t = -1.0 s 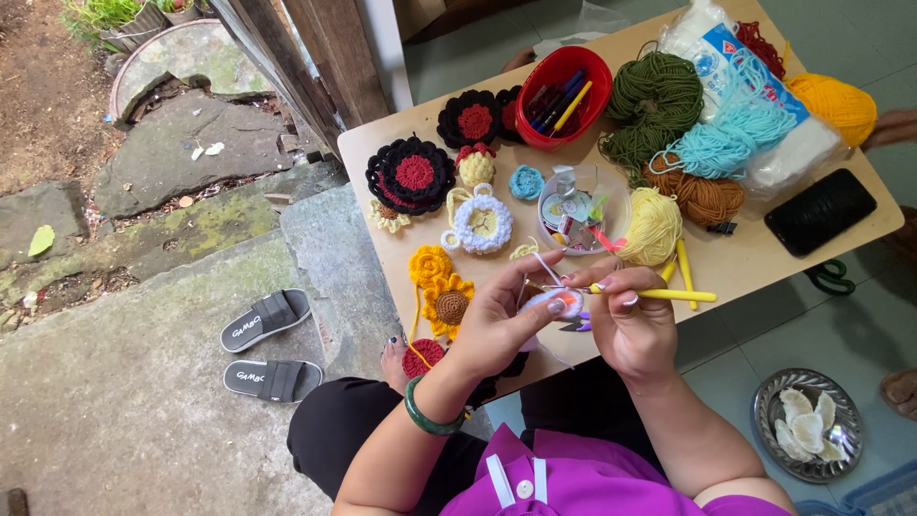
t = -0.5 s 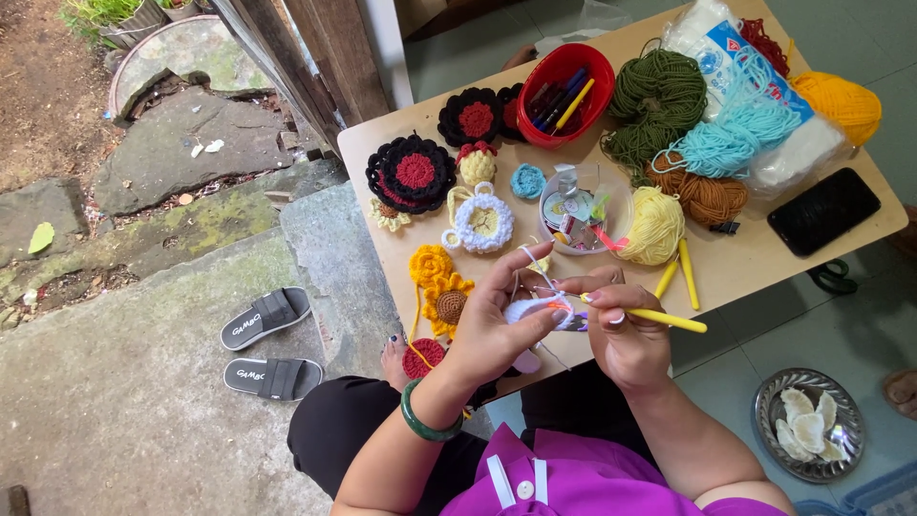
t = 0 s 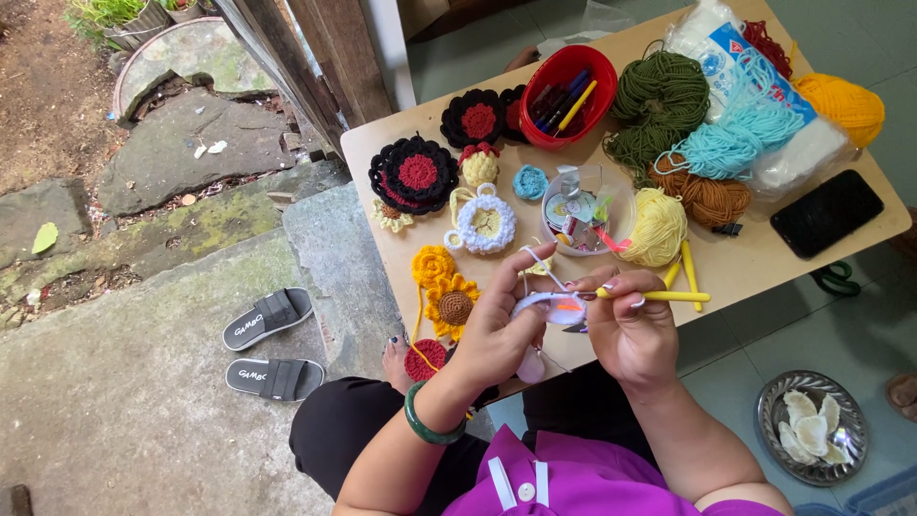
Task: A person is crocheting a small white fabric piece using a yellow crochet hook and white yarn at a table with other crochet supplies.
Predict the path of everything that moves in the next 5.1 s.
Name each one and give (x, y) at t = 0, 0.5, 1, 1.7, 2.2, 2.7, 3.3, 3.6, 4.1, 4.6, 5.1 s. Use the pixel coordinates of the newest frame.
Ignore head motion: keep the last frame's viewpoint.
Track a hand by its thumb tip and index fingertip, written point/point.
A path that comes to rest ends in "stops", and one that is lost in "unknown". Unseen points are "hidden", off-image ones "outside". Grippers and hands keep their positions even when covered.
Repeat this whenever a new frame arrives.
yellow crochet hook: (648, 295) (642, 300) (648, 299) (679, 345) (642, 380) (709, 337) (619, 378) (669, 346) (685, 345) (679, 324) (683, 314)
small white crochet piece: (550, 308) (540, 310) (542, 314) (543, 318) (570, 326) (556, 323) (563, 327) (558, 330) (544, 327) (562, 338) (559, 337)
left hand: (545, 309)/(551, 245) (564, 318)/(534, 240) (543, 307)/(532, 244) (543, 312)/(535, 253) (587, 322)/(557, 250) (570, 324)/(557, 240) (592, 331)/(572, 251) (574, 330)/(551, 245) (556, 335)/(549, 245) (575, 344)/(574, 264) (567, 333)/(565, 261)
right hand: (631, 298)/(609, 294) (623, 302)/(601, 299) (634, 302)/(609, 303) (628, 337)/(603, 327) (605, 363)/(601, 351) (683, 343)/(641, 332) (590, 353)/(574, 362) (638, 353)/(617, 344) (654, 353)/(630, 345) (662, 333)/(630, 325) (668, 323)/(637, 323)

